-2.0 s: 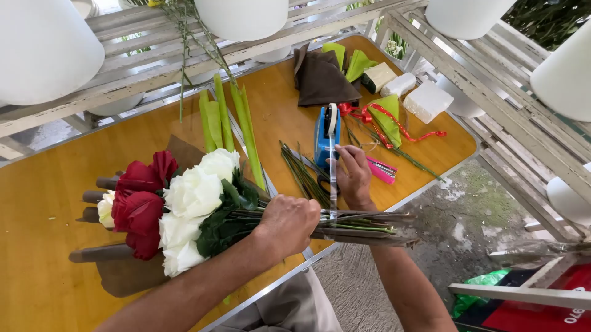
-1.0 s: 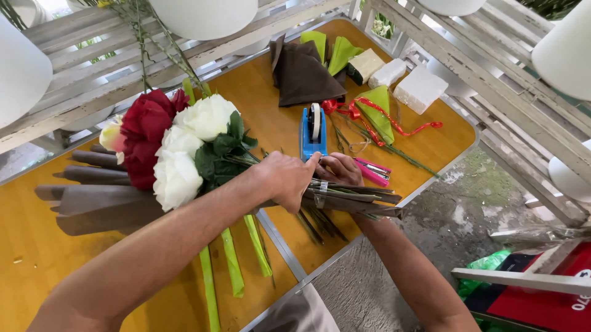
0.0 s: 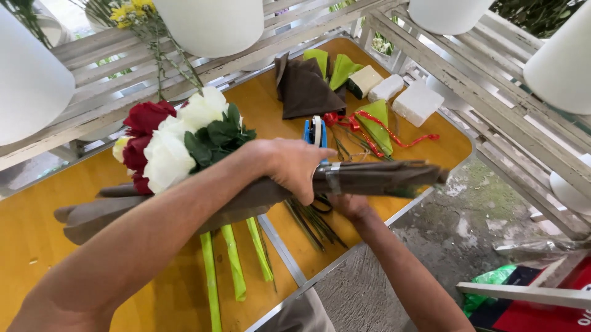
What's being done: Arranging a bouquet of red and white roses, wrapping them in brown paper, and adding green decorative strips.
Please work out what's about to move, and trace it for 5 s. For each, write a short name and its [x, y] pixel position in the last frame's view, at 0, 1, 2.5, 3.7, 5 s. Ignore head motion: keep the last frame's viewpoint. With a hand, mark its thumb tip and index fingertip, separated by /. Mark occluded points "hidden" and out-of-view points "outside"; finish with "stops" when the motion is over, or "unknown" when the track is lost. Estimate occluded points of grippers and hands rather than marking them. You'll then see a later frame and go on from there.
bouquet of red and white roses in brown paper: [175, 157] outside [24, 227] [108, 134] [54, 264]
left hand: [302, 200]/[334, 155] [204, 172]/[202, 151] [200, 221]/[199, 225] [155, 283]/[140, 252] unknown
right hand: [325, 183]/[320, 177] [256, 218]/[278, 224] [208, 252]/[215, 225] [140, 273]/[137, 263] [133, 330]/[152, 317]

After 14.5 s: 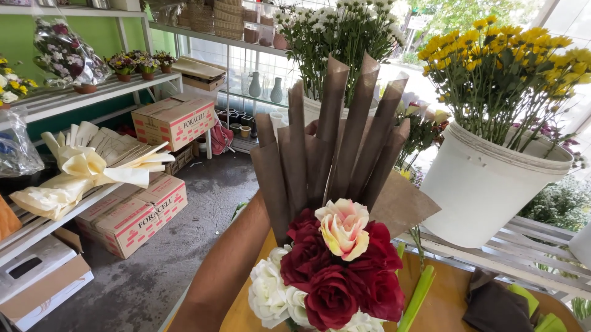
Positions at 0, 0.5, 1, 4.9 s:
bouquet of red and white roses in brown paper: [328, 263] [335, 252] stops
left hand: [324, 123]/[361, 82] [314, 183]/[336, 187] [323, 318]/[317, 304] unknown

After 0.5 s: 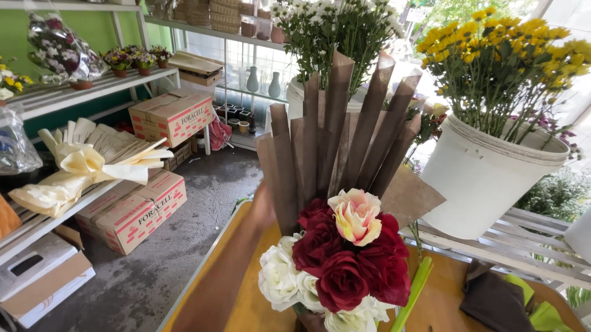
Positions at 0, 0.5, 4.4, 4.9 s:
bouquet of red and white roses in brown paper: [334, 245] [336, 243] [334, 245] [349, 242]
left hand: [312, 177]/[334, 180] [324, 311]/[317, 298] unknown

